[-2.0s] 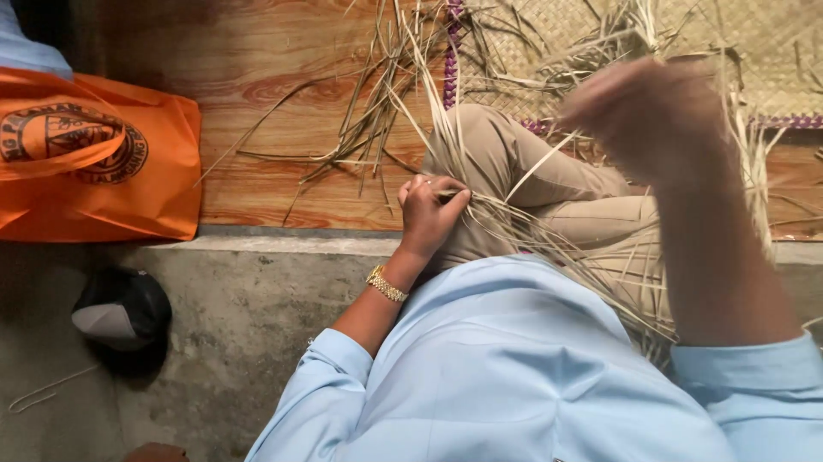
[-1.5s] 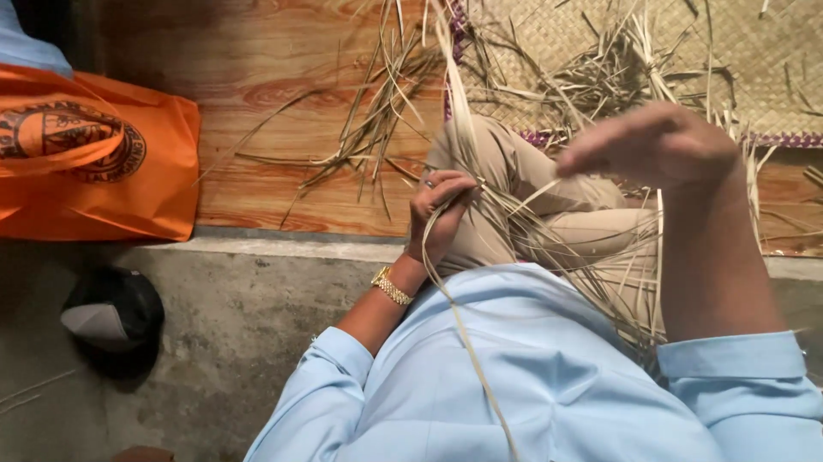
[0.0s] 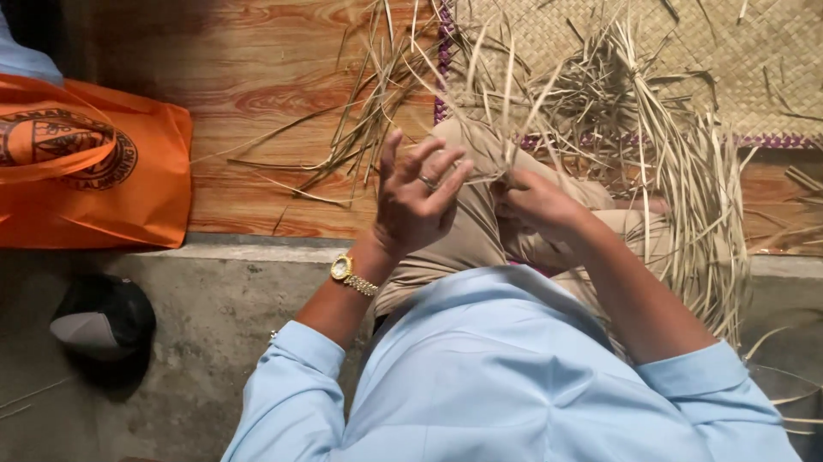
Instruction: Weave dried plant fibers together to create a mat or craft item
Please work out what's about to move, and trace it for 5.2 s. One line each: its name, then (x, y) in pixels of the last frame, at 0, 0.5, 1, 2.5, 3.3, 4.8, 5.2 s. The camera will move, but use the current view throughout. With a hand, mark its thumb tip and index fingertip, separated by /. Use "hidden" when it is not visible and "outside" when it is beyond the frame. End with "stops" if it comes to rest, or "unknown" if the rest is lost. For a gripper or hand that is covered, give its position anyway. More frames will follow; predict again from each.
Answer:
bundle of dried fiber strips: (502, 177) (499, 176) (509, 176) (489, 187) (490, 185) (498, 186) (504, 194)
left hand: (463, 181)/(476, 169) (477, 206)/(511, 156) (491, 170)/(503, 165) (460, 171)/(472, 174) (464, 201)/(478, 201) (500, 192)/(509, 167) (497, 211)/(508, 166)
right hand: (497, 195)/(503, 195) (510, 187)/(509, 188) (513, 193)/(505, 194) (511, 200)/(502, 185) (515, 198)/(510, 190) (510, 197)/(512, 188) (503, 210)/(512, 204)

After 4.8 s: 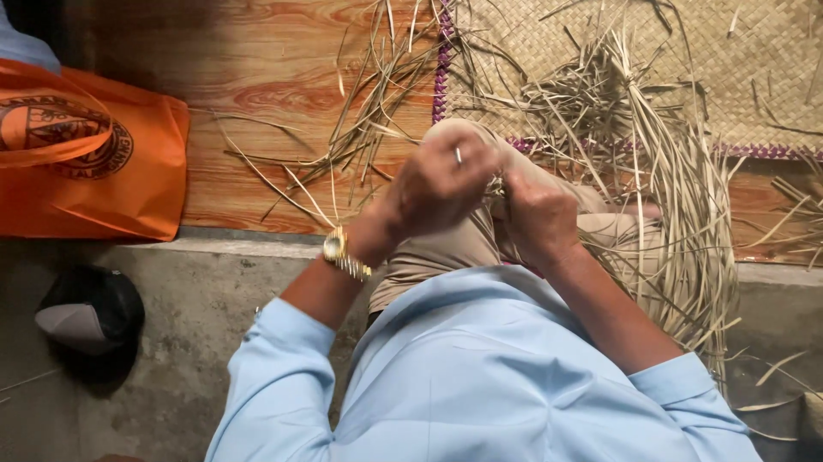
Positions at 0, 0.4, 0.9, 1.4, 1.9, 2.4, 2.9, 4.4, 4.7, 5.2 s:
bundle of dried fiber strips: (496, 186) (501, 196) (496, 213) (486, 202) (502, 229) (496, 222) (485, 238) (520, 239) (515, 241) (490, 228)
left hand: (499, 190)/(508, 166) (494, 212)/(506, 168) (465, 201)/(489, 190) (468, 214)/(470, 193) (397, 129)/(405, 122) (481, 213)/(497, 200) (491, 210)/(498, 210) (589, 255)/(599, 318) (485, 121)/(502, 108) (401, 83)/(420, 70)
right hand: (507, 199)/(510, 189) (500, 212)/(509, 206) (503, 229)/(509, 240) (672, 312)/(678, 261) (535, 253)/(532, 260) (502, 241)/(514, 231) (737, 449)/(732, 438) (557, 327)/(544, 303) (572, 292)/(567, 288) (593, 308)/(591, 307)

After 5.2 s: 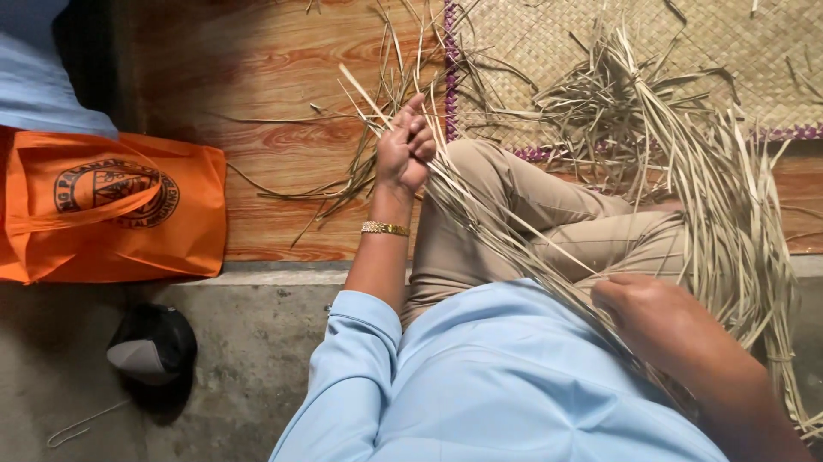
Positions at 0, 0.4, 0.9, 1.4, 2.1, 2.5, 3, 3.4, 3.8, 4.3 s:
bundle of dried fiber strips: (502, 241) (496, 238) (506, 247) (511, 251) (514, 248) (494, 240) (493, 233) (494, 231) (486, 224) (480, 226)
left hand: (404, 110)/(421, 96) (349, 96)/(346, 73) (437, 141)/(428, 102) (508, 205)/(502, 203) (435, 167)/(442, 158) (358, 189)/(371, 174) (467, 227)/(466, 225) (473, 224)/(467, 222) (476, 221)/(471, 212) (469, 222)/(465, 221)
right hand: (615, 315)/(612, 314) (625, 307)/(634, 308) (582, 225)/(576, 218) (605, 194)/(607, 189) (509, 209)/(510, 209) (509, 234)/(503, 221) (501, 302)/(503, 303) unknown

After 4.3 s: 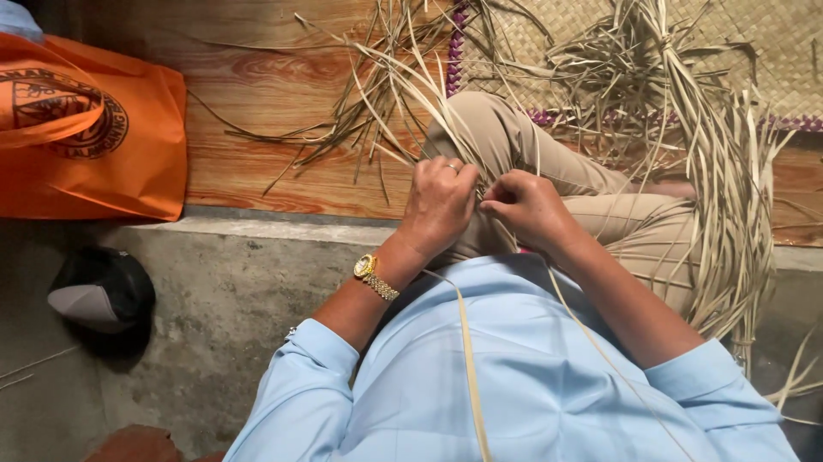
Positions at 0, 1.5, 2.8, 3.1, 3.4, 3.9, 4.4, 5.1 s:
right hand: (482, 207)/(487, 199) (498, 183)/(488, 195) (643, 248)/(614, 223) unknown

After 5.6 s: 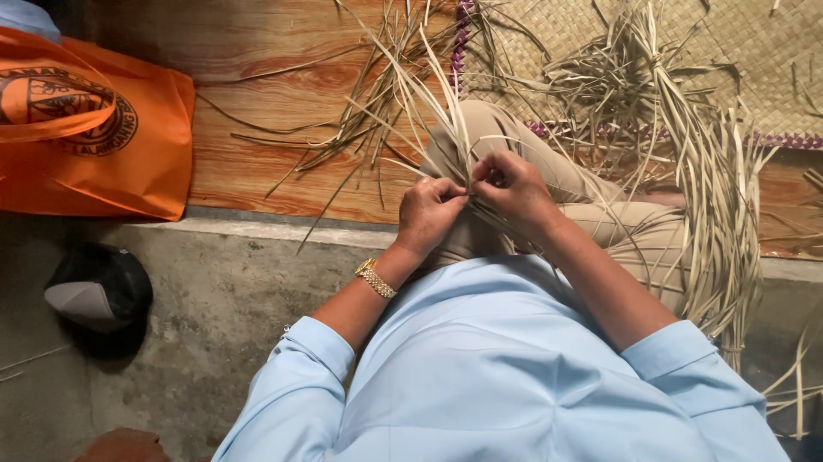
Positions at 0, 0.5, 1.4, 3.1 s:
right hand: (468, 187)/(474, 174) (482, 224)/(482, 222) (474, 193)/(487, 194) outside

